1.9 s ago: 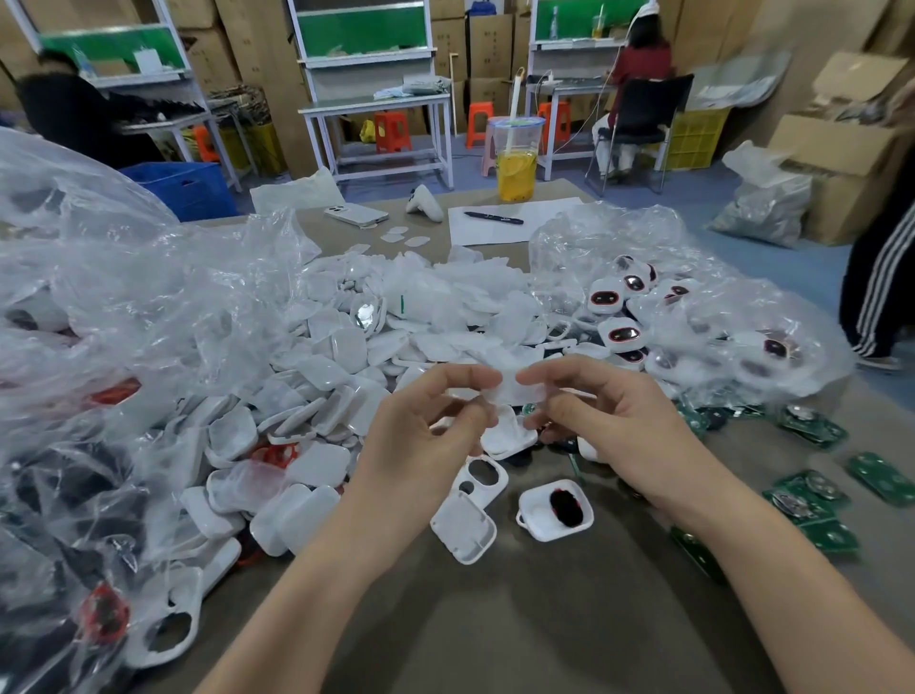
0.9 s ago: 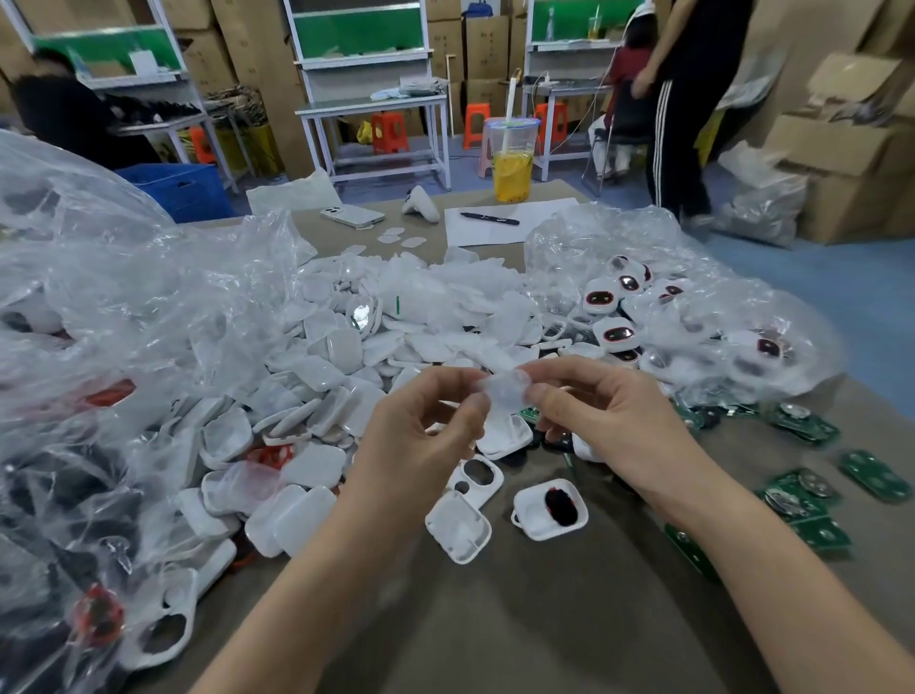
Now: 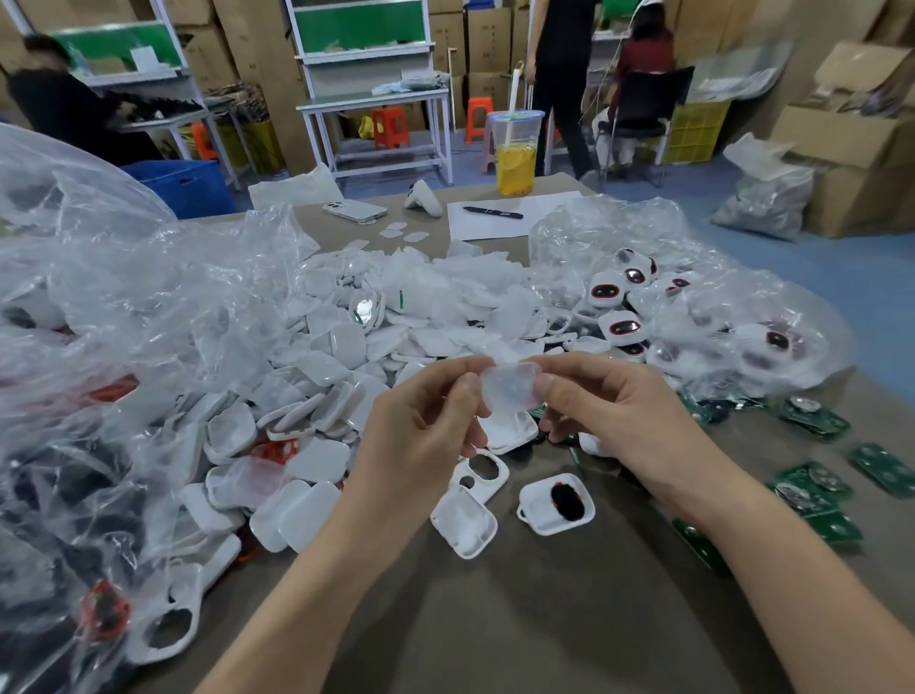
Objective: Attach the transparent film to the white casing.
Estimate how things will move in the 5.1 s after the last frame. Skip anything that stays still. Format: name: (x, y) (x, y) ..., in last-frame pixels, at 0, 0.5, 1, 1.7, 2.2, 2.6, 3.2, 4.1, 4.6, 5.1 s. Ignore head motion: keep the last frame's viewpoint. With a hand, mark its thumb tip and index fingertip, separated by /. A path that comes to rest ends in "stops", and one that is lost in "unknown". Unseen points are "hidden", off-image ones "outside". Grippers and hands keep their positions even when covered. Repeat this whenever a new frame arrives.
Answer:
translucent film piece: (509, 388) (512, 384) (511, 387) (527, 410) (520, 412) (550, 492) (566, 505) (568, 506) stops
left hand: (469, 379)/(500, 373) (495, 390)/(507, 389) (464, 380)/(503, 376) (519, 385)/(524, 398) (510, 394)/(502, 384) (535, 460)/(547, 455) (553, 483)/(558, 470) (553, 474)/(561, 465) (560, 471)/(570, 459) (572, 488)/(571, 485)
right hand: (536, 383)/(519, 371) (535, 382)/(521, 373) (537, 379)/(523, 372) (527, 386)/(512, 381) (538, 389)/(522, 384) (608, 415)/(594, 406) (578, 548)/(567, 484) (576, 552)/(571, 484) (572, 550)/(571, 477) (569, 535)/(581, 506)

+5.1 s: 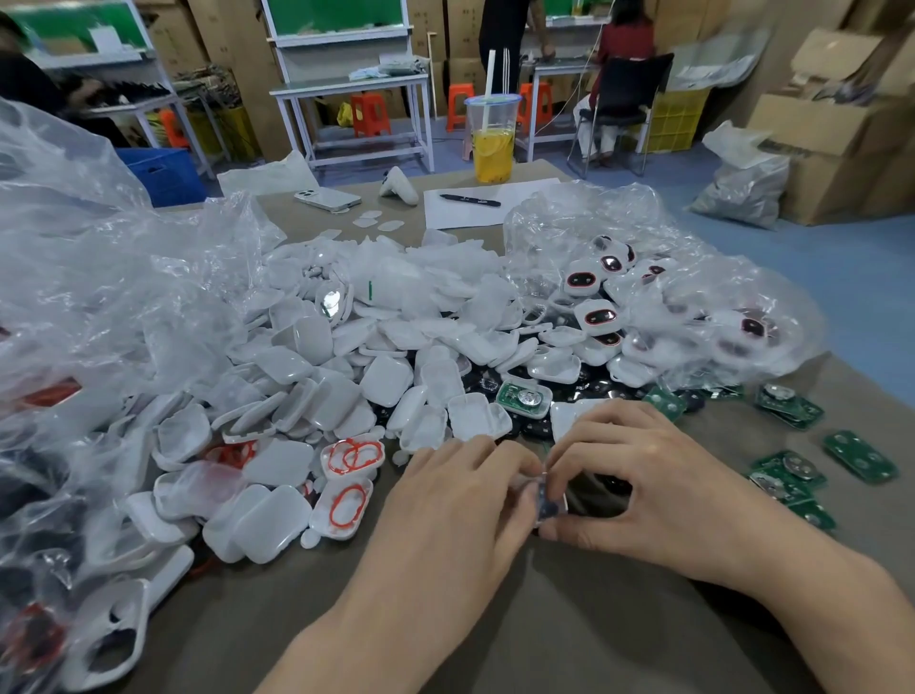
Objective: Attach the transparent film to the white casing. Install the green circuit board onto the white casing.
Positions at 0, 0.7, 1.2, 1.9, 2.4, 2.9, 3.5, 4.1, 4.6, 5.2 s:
left hand: (542, 485)/(542, 482) (505, 523)/(515, 520) (494, 499)/(492, 489) (463, 472)/(440, 455) (432, 452)/(431, 433) (433, 439)/(433, 425) (431, 439)/(434, 424) (432, 427)/(439, 410) (437, 426)/(447, 413) (415, 420)/(424, 406)
right hand: (539, 534)/(553, 503) (541, 527)/(555, 498) (578, 417)/(564, 405) (515, 418)/(527, 402) (521, 413)/(527, 387) (541, 391)/(548, 397) (534, 427)/(541, 411) (551, 364)/(539, 347) (529, 396)/(512, 394) (489, 349)/(487, 298)

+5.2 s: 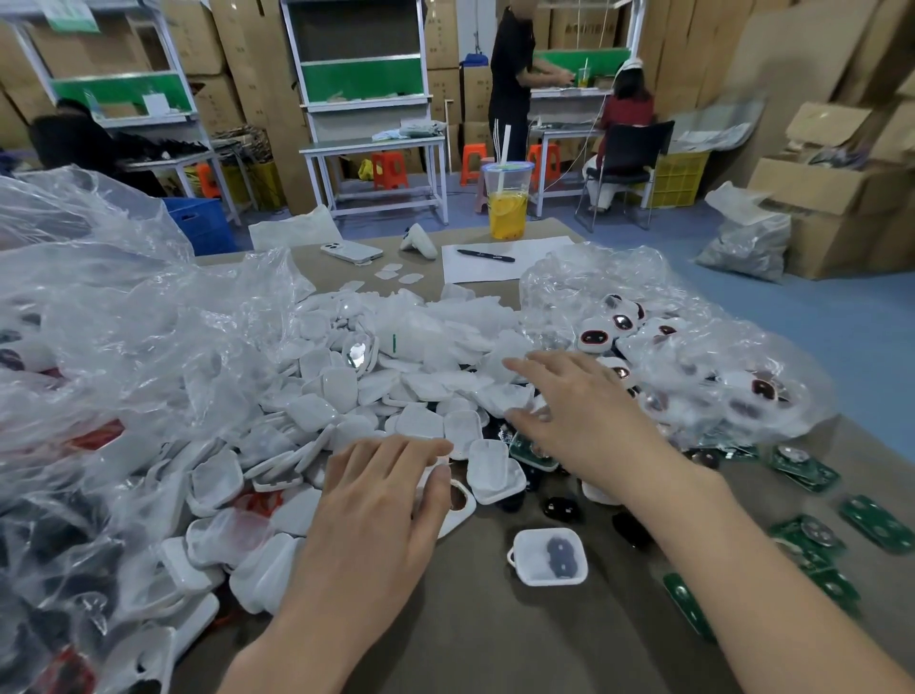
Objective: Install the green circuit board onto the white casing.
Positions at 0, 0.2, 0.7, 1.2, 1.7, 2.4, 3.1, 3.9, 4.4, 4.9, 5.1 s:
green circuit board: hidden hidden hidden hidden hidden (552, 487) (504, 471) (512, 465) (535, 517) (552, 556) (551, 555)
left hand: (439, 473)/(447, 459) (431, 466)/(436, 454) (396, 456)/(397, 442) (397, 463)/(400, 445) (403, 460)/(404, 444) (474, 471)/(486, 453) (502, 483)/(519, 461) (518, 487)/(502, 467) (528, 548)/(543, 527) (553, 581)/(564, 559) (553, 582)/(559, 559)
right hand: (508, 403)/(506, 354) (503, 408)/(508, 387) (527, 381)/(526, 393) (526, 386)/(517, 379) (615, 474)/(604, 461) (563, 485)/(570, 475) (527, 479)/(519, 451) (518, 462)/(535, 463) (593, 459)/(576, 449) (567, 591)/(535, 482) (564, 593)/(542, 516)

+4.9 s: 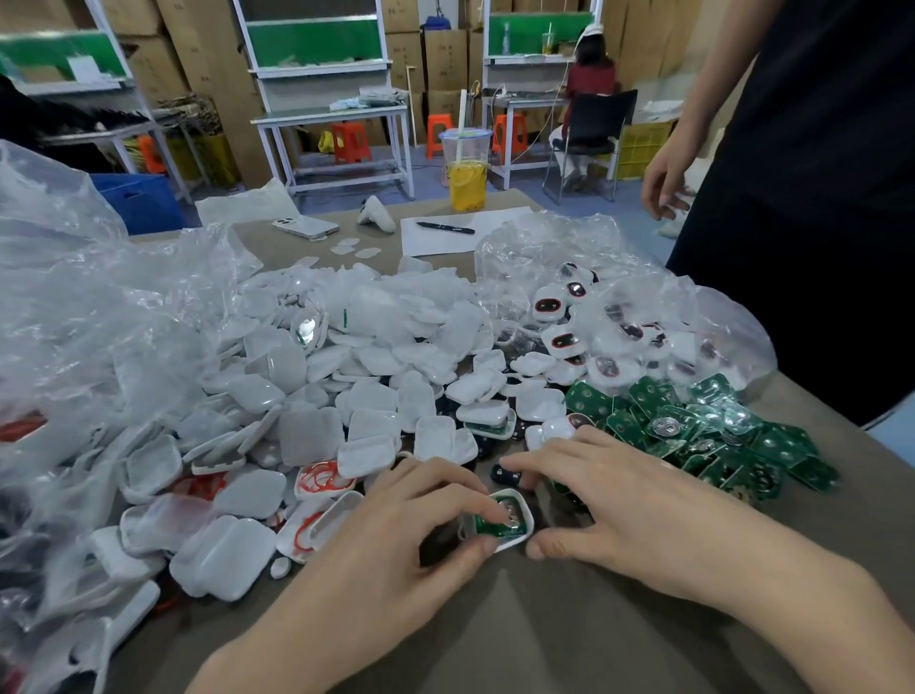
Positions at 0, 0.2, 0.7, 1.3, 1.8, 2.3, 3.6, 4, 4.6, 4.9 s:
green circuit board: (499, 519) (498, 518) (496, 523) (465, 462) (458, 439) (473, 467) (495, 514) stops
left hand: (499, 543)/(511, 521) (498, 544)/(507, 521) (501, 542)/(509, 526) (459, 447)/(450, 450) (467, 454)/(460, 445) (461, 485)/(467, 460) (486, 536)/(492, 521) (492, 540)/(493, 523) (488, 532)/(496, 523) (487, 537)/(503, 522)
right hand: (513, 552)/(485, 450) (511, 554)/(493, 482) (512, 564)/(504, 498) (474, 441)/(458, 433) (472, 448)/(470, 432) (499, 462)/(479, 448) (501, 559)/(468, 457) (504, 558)/(474, 459) (506, 565)/(473, 468) (505, 567)/(475, 458)

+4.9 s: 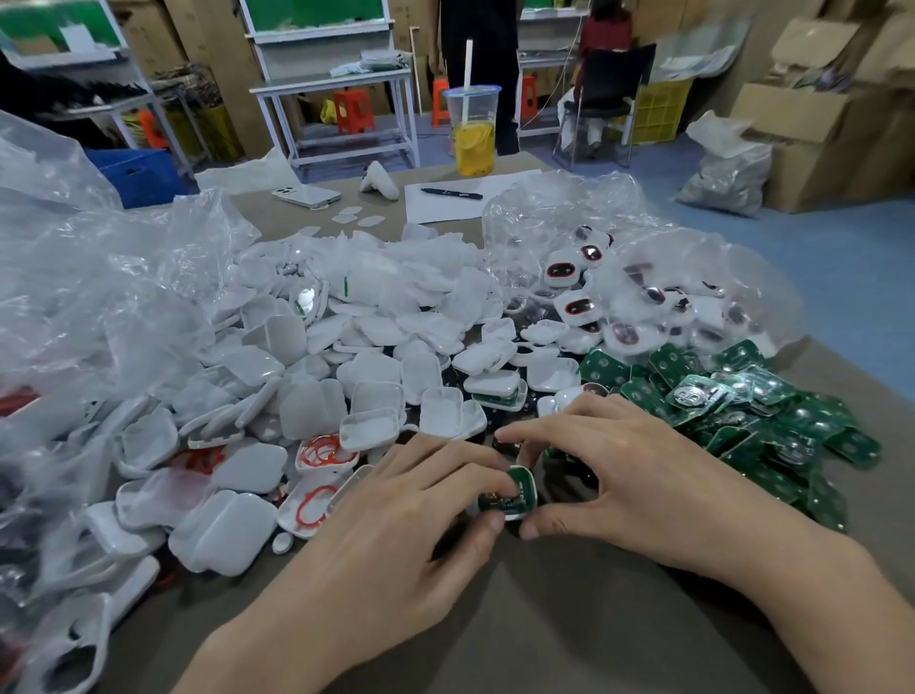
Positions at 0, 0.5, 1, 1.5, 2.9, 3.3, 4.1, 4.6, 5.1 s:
left hand: (497, 512)/(514, 497) (504, 519)/(517, 498) (496, 500)/(495, 484) (488, 504)/(482, 487) (501, 516)/(504, 483) (493, 499)/(493, 483) (505, 505)/(503, 484) (499, 505)/(501, 484) (495, 509)/(507, 489)

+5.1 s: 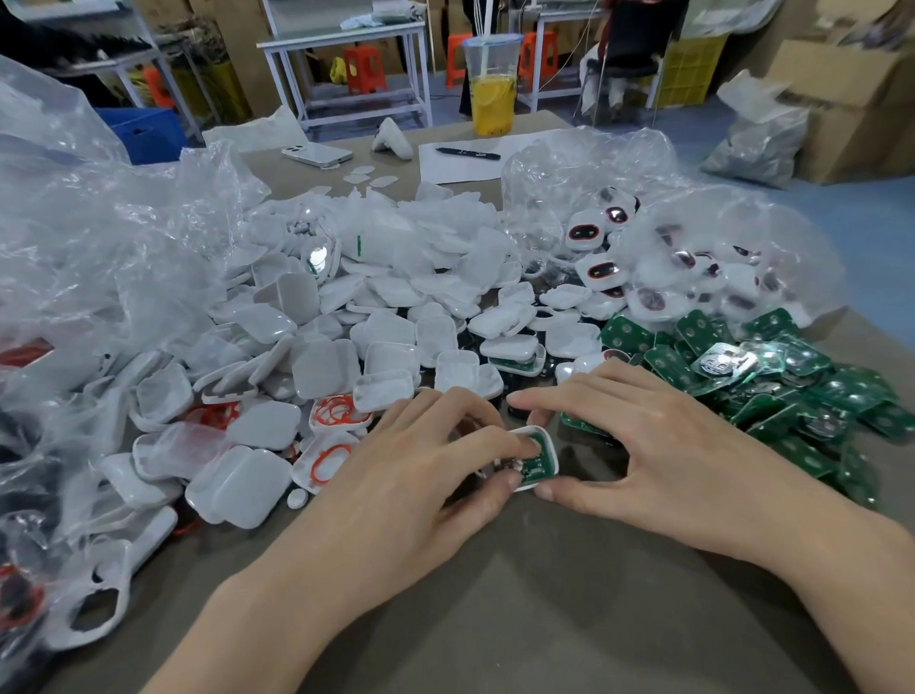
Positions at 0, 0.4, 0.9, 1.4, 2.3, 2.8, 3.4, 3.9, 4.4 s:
white casing with dark window: (526, 458) (527, 460) (524, 454) (530, 452) (523, 423) (523, 420) (517, 437) (517, 443) (519, 444)
green circuit board: (529, 458) (528, 460) (525, 453) (531, 451) (526, 423) (526, 420) (518, 437) stops
left hand: (512, 471)/(523, 452) (527, 483)/(539, 452) (497, 447)/(497, 419) (515, 475)/(533, 454) (516, 461)/(503, 409) (510, 459)/(507, 419) (508, 469)/(507, 437) (499, 470)/(505, 439) (498, 453)/(513, 449)
right hand: (536, 490)/(502, 400) (535, 496)/(500, 403) (540, 479)/(508, 398) (548, 482)/(508, 397) (549, 452)/(539, 415) (547, 450)/(537, 409) (542, 466)/(529, 450) (542, 475)/(544, 460) (540, 471)/(538, 462)

